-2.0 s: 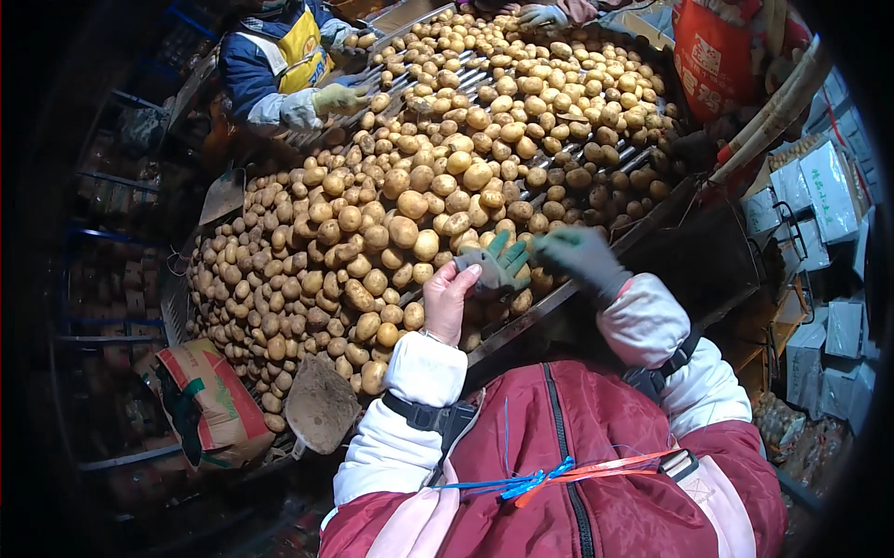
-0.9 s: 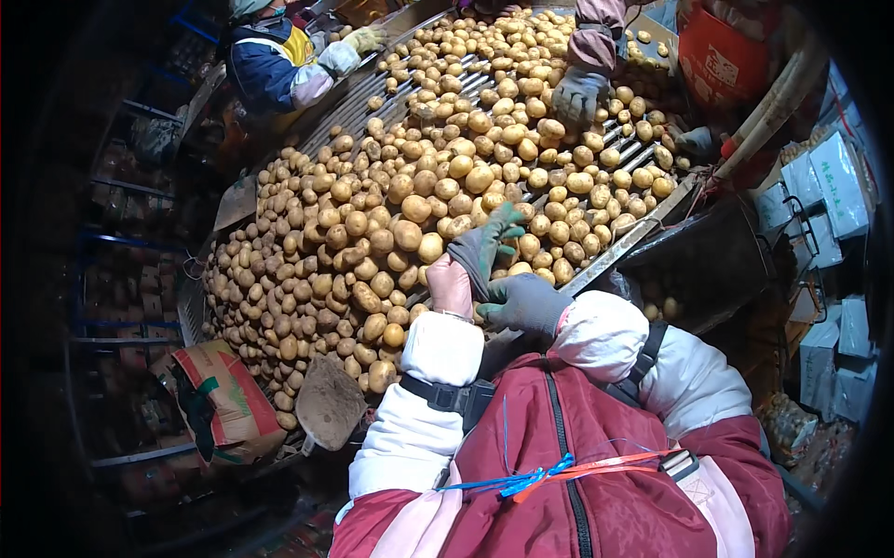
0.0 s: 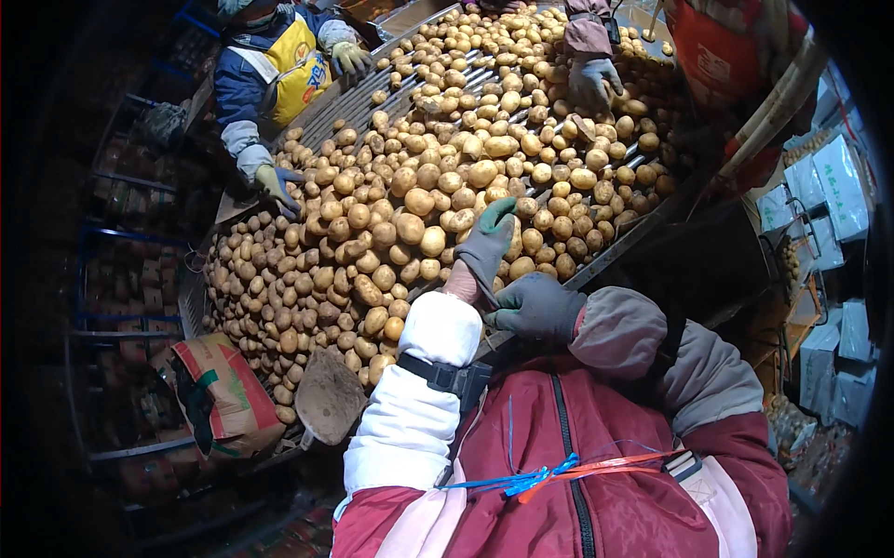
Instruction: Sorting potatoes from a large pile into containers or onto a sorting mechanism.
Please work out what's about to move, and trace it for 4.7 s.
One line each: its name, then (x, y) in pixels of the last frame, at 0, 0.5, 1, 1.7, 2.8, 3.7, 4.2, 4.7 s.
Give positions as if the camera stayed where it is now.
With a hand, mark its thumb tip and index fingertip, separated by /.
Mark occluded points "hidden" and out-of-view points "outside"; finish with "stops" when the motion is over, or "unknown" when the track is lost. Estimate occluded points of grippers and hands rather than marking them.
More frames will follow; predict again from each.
left hand: (511, 220)/(512, 203) (477, 300)/(473, 276) (519, 174)/(539, 187) (532, 276)/(526, 275) (531, 296)/(528, 301) (523, 285)/(519, 270) (536, 203)/(546, 206) (469, 256)/(464, 244)
right hand: (496, 323)/(505, 318) (498, 319)/(492, 309) (516, 292)/(519, 290) (564, 236)/(562, 216) (539, 254)/(539, 250) (527, 233)/(525, 225) (523, 253)/(521, 244) (520, 252)/(518, 257)

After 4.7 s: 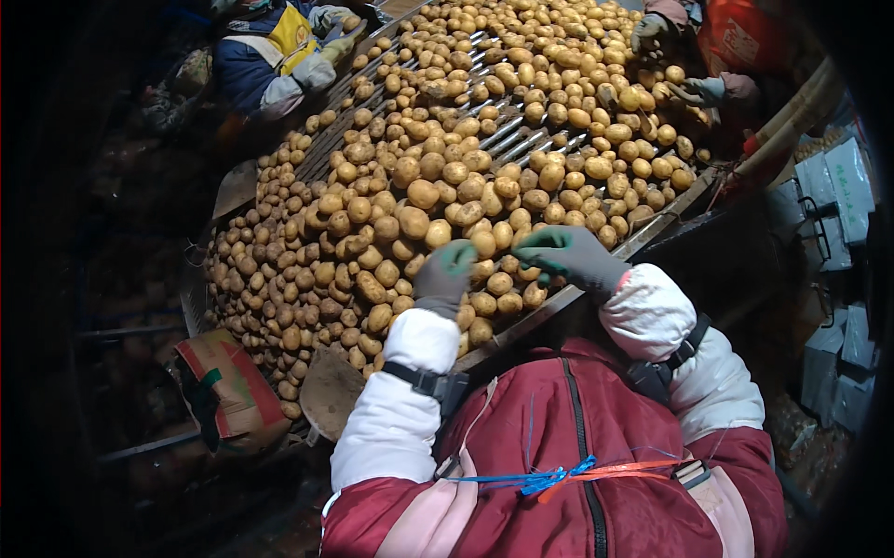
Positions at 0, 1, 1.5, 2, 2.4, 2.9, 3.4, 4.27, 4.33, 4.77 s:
oval brown potato: hidden (521, 279) (586, 306) (741, 398) hidden hidden hidden hidden hidden hidden
yellow potato: hidden hidden (569, 261) (761, 372) hidden hidden hidden hidden hidden hidden
round tan potato: hidden hidden hidden hidden hidden (430, 175) (522, 258) (686, 345) (722, 366) hidden
oval tan potato: hidden hidden hidden hidden hidden hidden (405, 165) (692, 309) (733, 334) hidden
left hand: (467, 255)/(461, 242) (459, 245)/(451, 209) (566, 269)/(565, 237) (571, 265)/(576, 258) (483, 251)/(483, 245) (443, 186)/(427, 158) (426, 171)/(405, 143) (596, 266)/(599, 248) (592, 257)/(594, 246) (563, 249)/(563, 231)
right hand: (521, 255)/(520, 259) (509, 282)/(499, 263) (582, 270)/(554, 265) (767, 375)/(762, 367) (769, 359)/(766, 349) (580, 240)/(565, 238) (519, 232)/(509, 237) (697, 316)/(687, 301) (726, 347)/(733, 324) (761, 375)/(760, 368)

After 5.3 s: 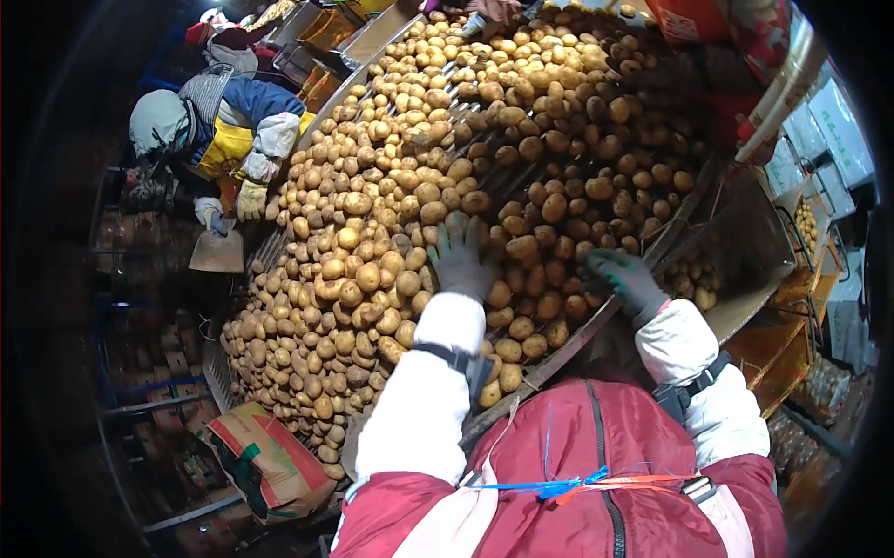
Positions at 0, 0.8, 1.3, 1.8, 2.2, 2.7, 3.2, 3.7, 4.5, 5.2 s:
round tan potato: hidden hidden hidden hidden hidden hidden (423, 245) (434, 241) (657, 339) (718, 312)
yellow potato: hidden hidden hidden hidden hidden hidden hidden hidden (643, 306) (716, 281)
left hand: (488, 252)/(470, 219) (528, 228)/(510, 192) (467, 269)/(454, 245) (528, 204)/(514, 171) (590, 288)/(578, 242) (518, 279)/(504, 240) (464, 299)/(462, 277) (435, 244)/(424, 226) (632, 324)/(626, 289) (471, 287)/(471, 270)
right hand: (597, 260)/(585, 256) (550, 277)/(541, 280) (561, 292)/(550, 301) (575, 299)/(564, 305) (608, 265)/(584, 273) (585, 282)/(569, 285) (570, 276)/(578, 252) (546, 290)/(551, 255) (652, 301)/(628, 315) (735, 274)/(710, 280)

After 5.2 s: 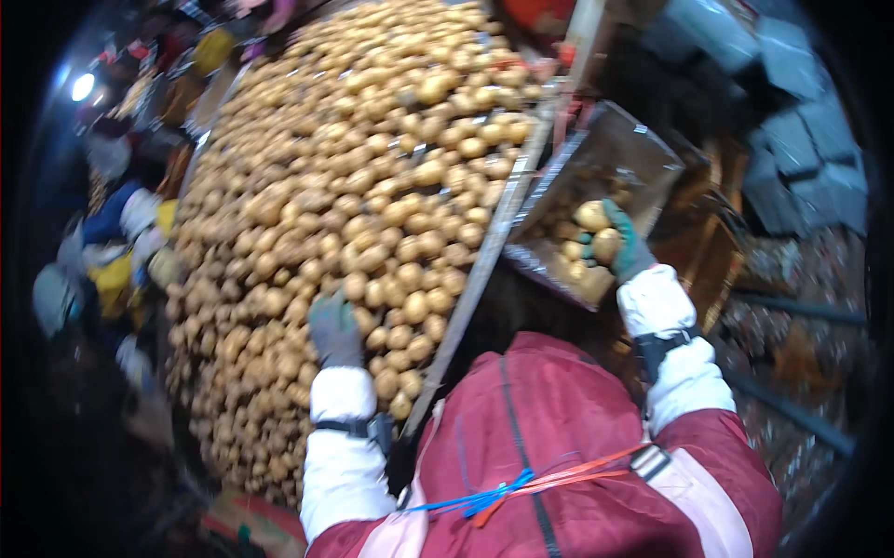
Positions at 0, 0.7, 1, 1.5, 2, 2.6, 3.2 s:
oval tan potato: hidden hidden hidden hidden hidden (444, 291) (459, 302)
left hand: (348, 308)/(342, 292) (388, 274)/(366, 254) (364, 300)/(350, 281) (369, 278)/(357, 252) (373, 258)/(354, 224) (335, 302)/(305, 293) (366, 298)/(343, 259)
right hand: (610, 202)/(586, 217) (730, 247)/(727, 239) (538, 194)/(529, 190) (425, 268)/(424, 270) (431, 266)/(425, 270) (425, 275)/(420, 285) (431, 276)/(430, 295)

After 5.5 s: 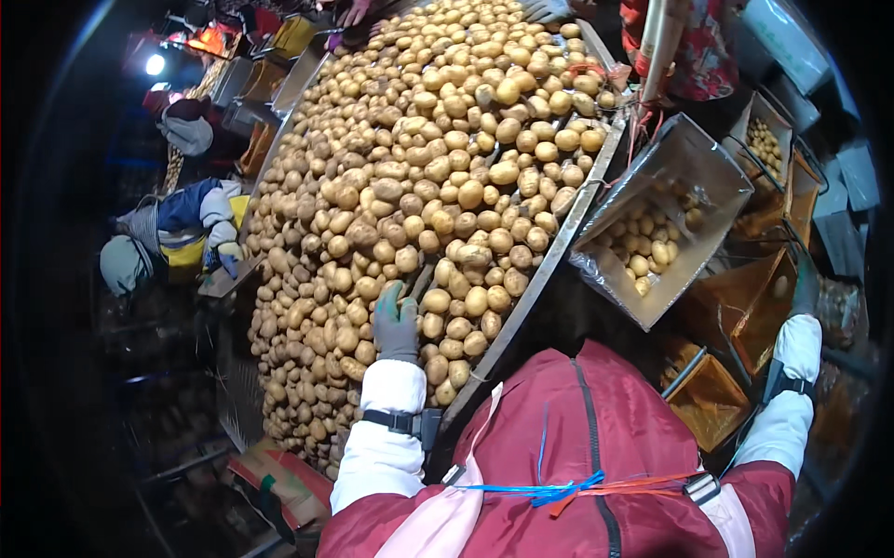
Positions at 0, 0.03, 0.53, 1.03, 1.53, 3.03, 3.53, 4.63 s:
small round potato: hidden hidden (451, 258) (443, 274) (518, 304) (539, 307) (532, 299) hidden
tan potato: hidden hidden hidden hidden hidden (383, 254) (503, 293) (507, 301)
left hand: (410, 304)/(399, 287) (409, 305)/(398, 288) (427, 314)/(424, 303) (451, 279)/(433, 258) (436, 251)/(420, 227) (393, 259)/(375, 243) (502, 300)/(497, 272) (388, 274)/(377, 252)
right hand: (792, 248)/(788, 247) (785, 240)/(781, 238) (544, 225)/(536, 223) (494, 264)/(490, 278) (511, 323)/(501, 315) (511, 274)/(499, 289) (504, 268)/(495, 290) (499, 315)/(482, 303)

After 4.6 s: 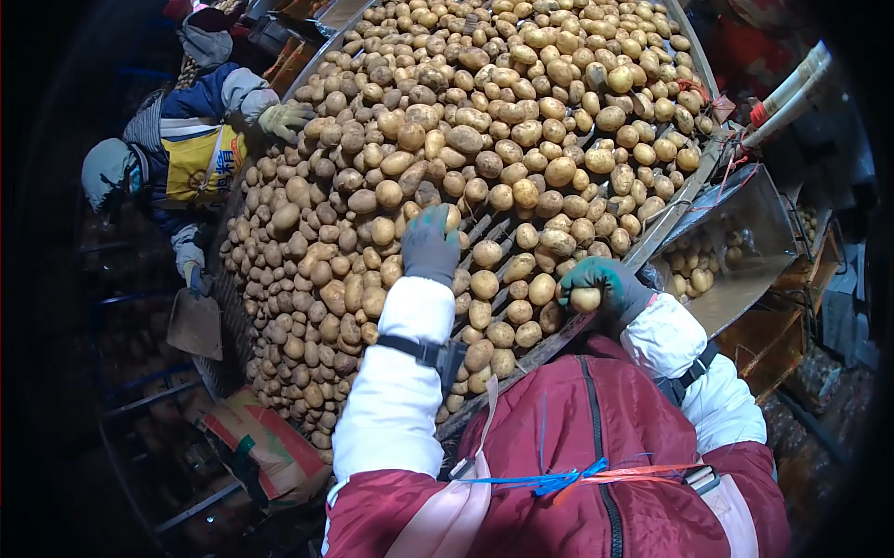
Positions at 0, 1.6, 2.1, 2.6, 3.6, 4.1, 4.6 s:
oblong tan potato: hidden hidden (604, 271) (619, 296) (626, 312) (633, 305) (751, 360)
yellow potato: hidden hidden hidden hidden (523, 114) (629, 261) (764, 335)
left hand: (453, 231)/(446, 204) (562, 186)/(562, 152) (558, 228)/(562, 205) (496, 165)/(490, 156) (530, 147)/(526, 122) (621, 268)/(620, 238) (536, 246)/(525, 208)
right hand: (572, 309)/(560, 293) (702, 245)/(683, 240) (603, 255)/(580, 250) (612, 269)/(597, 280) (619, 282)/(602, 287) (637, 261)/(613, 264) (774, 336)/(768, 329)

